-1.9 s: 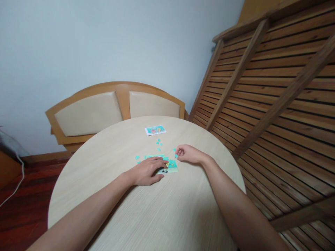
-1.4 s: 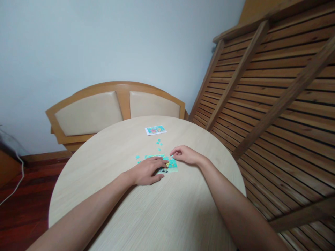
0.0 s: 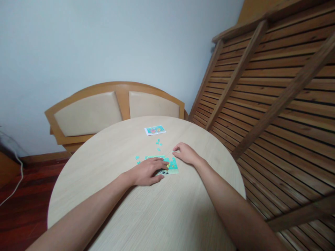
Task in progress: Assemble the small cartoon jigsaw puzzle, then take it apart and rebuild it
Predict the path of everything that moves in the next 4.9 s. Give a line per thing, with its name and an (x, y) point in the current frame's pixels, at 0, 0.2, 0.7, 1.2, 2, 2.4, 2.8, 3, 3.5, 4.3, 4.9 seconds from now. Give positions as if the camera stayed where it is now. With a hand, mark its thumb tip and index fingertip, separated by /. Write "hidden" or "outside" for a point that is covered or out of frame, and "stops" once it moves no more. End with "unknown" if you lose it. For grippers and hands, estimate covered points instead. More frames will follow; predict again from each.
turquoise puzzle piece: (159, 150) (159, 150) (159, 150) (159, 150) (159, 150) (160, 150) (166, 149) hidden hidden hidden hidden
turquoise puzzle piece: (161, 144) (161, 144) (161, 144) (161, 144) (161, 144) (161, 144) (161, 144) (161, 144) (174, 151) (174, 154) (171, 153)
right hand: (173, 153)/(174, 152) (173, 154)/(171, 152) (170, 155)/(170, 154) (168, 159)/(169, 159) (169, 159)/(170, 160) (163, 155)/(157, 152) (167, 150)/(164, 149) (162, 151)/(159, 147) (174, 152)/(172, 151) (174, 156)/(173, 154) (172, 155)/(171, 153)

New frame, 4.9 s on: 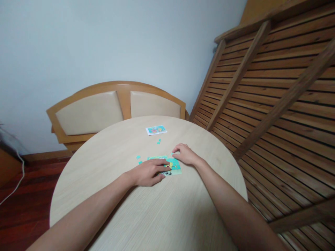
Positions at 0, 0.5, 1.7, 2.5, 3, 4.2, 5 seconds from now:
turquoise puzzle piece: (159, 143) (159, 143) (159, 143) (176, 150) (176, 151) (176, 151) hidden
turquoise puzzle piece: (139, 158) (139, 158) (139, 158) (139, 158) (140, 154) (138, 155) (160, 155)
left hand: (164, 177)/(173, 171) (164, 177)/(173, 171) (163, 177)/(172, 171) (163, 178)/(171, 172) (141, 156)/(141, 154) (134, 159)/(137, 160) (163, 156)/(160, 156)
right hand: (173, 155)/(173, 153) (171, 155)/(169, 155) (168, 152)/(166, 152) (175, 152)/(174, 153) (184, 153)/(182, 152) (178, 153)/(176, 152) (162, 157)/(159, 155)

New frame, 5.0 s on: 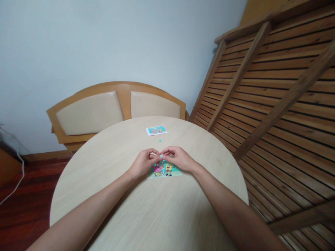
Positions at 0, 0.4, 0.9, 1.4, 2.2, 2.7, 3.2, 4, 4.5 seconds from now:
turquoise puzzle piece: (161, 156) (174, 155) (175, 155) (174, 156) hidden hidden hidden hidden hidden
turquoise puzzle piece: (140, 163) (140, 163) (140, 163) (140, 163) (141, 163) (142, 165) (148, 164) stops
left hand: (164, 157)/(161, 157) (166, 174)/(170, 167) (166, 175)/(170, 168) (166, 175)/(170, 168) (141, 164)/(138, 163) (141, 167)/(141, 165) (148, 170)/(146, 171) (147, 172)/(146, 173) (145, 172)/(146, 174)
right hand: (163, 157)/(160, 155) (175, 155)/(173, 155) (175, 155)/(173, 155) (175, 156)/(173, 156) (175, 159)/(174, 155) (174, 158)/(173, 155) (175, 158)/(173, 155) (174, 159)/(173, 155) (183, 153)/(182, 150)

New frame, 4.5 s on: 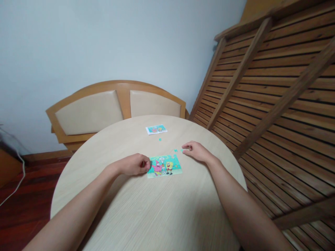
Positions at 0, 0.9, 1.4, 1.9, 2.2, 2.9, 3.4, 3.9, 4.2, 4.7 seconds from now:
turquoise puzzle piece: (183, 150) (178, 151) (176, 154) (176, 155) (173, 155) (174, 155) hidden hidden hidden hidden
left hand: (146, 171)/(146, 172) (158, 169)/(162, 163) (164, 182)/(171, 168) (165, 182)/(172, 168) (165, 182)/(172, 168) (165, 182)/(172, 168) (168, 182)/(175, 167) (147, 154)/(149, 151) (150, 155)/(152, 153) (152, 156)/(155, 155)
right hand: (183, 152)/(182, 149) (177, 153)/(175, 151) (177, 155)/(175, 153) (175, 154)/(175, 155) (173, 155)/(173, 155) (175, 154)/(174, 154) (177, 151)/(176, 150) (178, 152)/(177, 152) (178, 152)/(178, 151) (176, 153)/(174, 151)

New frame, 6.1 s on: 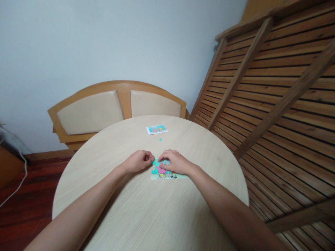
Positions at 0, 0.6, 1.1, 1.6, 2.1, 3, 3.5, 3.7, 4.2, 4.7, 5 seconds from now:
turquoise puzzle piece: (161, 139) (161, 139) (161, 139) (160, 139) (161, 139) (158, 148) (155, 155) (156, 155) (154, 161) stops
left hand: (152, 162)/(153, 164) (151, 163)/(152, 164) (151, 162)/(153, 162) (151, 162)/(155, 159) (152, 162)/(156, 159) (152, 162)/(156, 158) (157, 155)/(155, 156) (159, 158)/(157, 157) (154, 165)/(153, 164) (152, 166)/(154, 166) (151, 162)/(152, 162)
right hand: (161, 166)/(159, 163) (161, 167)/(154, 164) (160, 162)/(157, 160) (160, 141)/(161, 138) (161, 143)/(161, 142) unknown

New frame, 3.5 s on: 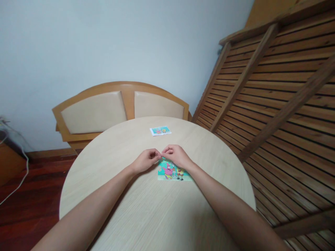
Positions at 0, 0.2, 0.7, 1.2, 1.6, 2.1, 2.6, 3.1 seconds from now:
cartoon jigsaw puzzle: (174, 170) (174, 170) (174, 170) (174, 170) (174, 170) (177, 167) (184, 152) (186, 135)
turquoise puzzle piece: (162, 156) (163, 157) (160, 162) (161, 163) (160, 161) hidden hidden hidden
left hand: (163, 157)/(161, 158) (166, 160)/(162, 159) (159, 167)/(159, 166) (158, 167)/(159, 167) (157, 163)/(158, 163) (158, 160)/(162, 155) (161, 163)/(161, 154) (160, 161)/(161, 152)
right hand: (160, 155)/(162, 154) (162, 156)/(164, 157) (165, 171)/(163, 163) (166, 174)/(163, 168) (167, 175)/(162, 170) (165, 178)/(160, 173) (176, 159)/(170, 159) (179, 139)/(176, 136)

